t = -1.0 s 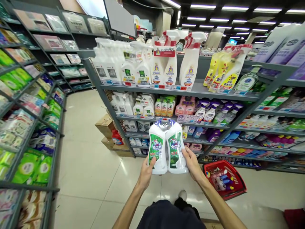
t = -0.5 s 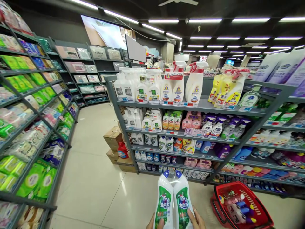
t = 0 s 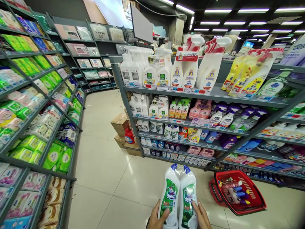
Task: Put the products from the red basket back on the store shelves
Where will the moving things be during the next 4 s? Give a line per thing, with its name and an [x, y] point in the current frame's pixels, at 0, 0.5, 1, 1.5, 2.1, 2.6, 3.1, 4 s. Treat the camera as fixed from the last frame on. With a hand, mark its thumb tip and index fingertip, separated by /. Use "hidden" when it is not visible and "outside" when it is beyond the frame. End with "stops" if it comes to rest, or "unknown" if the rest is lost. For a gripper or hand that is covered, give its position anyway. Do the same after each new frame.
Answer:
twin pack of white cleaner bottles with green labels and blue caps: [179, 198] [178, 180] [165, 166] [153, 134] [155, 127] stops
left hand: [168, 208]/[170, 199] [164, 177]/[167, 177] [158, 164]/[157, 158] [148, 135]/[148, 132] [152, 129]/[150, 127] [152, 128]/[151, 126] [151, 128]/[150, 126] [153, 136]/[154, 135]

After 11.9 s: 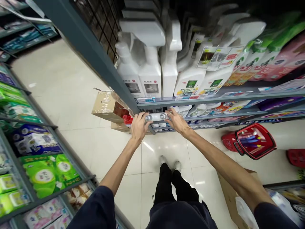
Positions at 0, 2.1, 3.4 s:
left hand: [152, 121]/[149, 114] [155, 121]/[148, 114] [151, 122]/[149, 121]
right hand: [166, 120]/[164, 112] [159, 113]/[159, 106] [159, 122]/[159, 119]

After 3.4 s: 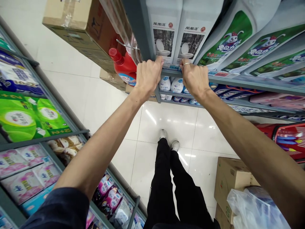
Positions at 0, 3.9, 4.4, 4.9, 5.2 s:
twin pack of pink spray bottles: hidden [297, 136] outside hidden hidden
left hand: [162, 62]/[159, 62] [302, 140]/[295, 134] outside unknown
right hand: [183, 66]/[182, 64] outside outside outside unknown

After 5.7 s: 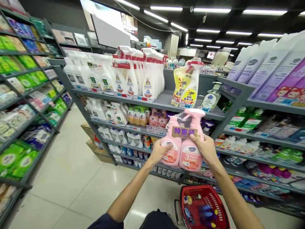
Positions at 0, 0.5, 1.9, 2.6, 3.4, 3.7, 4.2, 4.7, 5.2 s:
twin pack of pink spray bottles: [183, 142] [169, 163] [148, 116] [157, 121] stops
left hand: [174, 144]/[172, 143] [161, 164]/[158, 162] [134, 116]/[135, 111] [147, 119]/[149, 115] [151, 119]/[152, 115] [150, 119]/[152, 119] [150, 119]/[150, 120] [145, 128]/[146, 129] [155, 133]/[155, 133]
right hand: [190, 136]/[190, 137] [182, 153]/[179, 149] [149, 117]/[151, 118] [158, 122]/[160, 122] [162, 115]/[164, 114] [163, 114]/[165, 115] [164, 113]/[164, 113] [163, 137]/[163, 135] [163, 134]/[164, 133]

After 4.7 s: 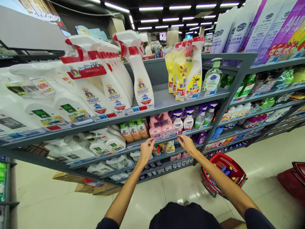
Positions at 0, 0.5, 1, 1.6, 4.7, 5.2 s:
left hand: [154, 140]/[154, 140] [165, 139]/[164, 138] stops
right hand: [179, 139]/[176, 137] [174, 135]/[173, 134] [175, 134]/[173, 133] [176, 135]/[174, 134] [231, 191]/[233, 192] [208, 175]/[206, 173]

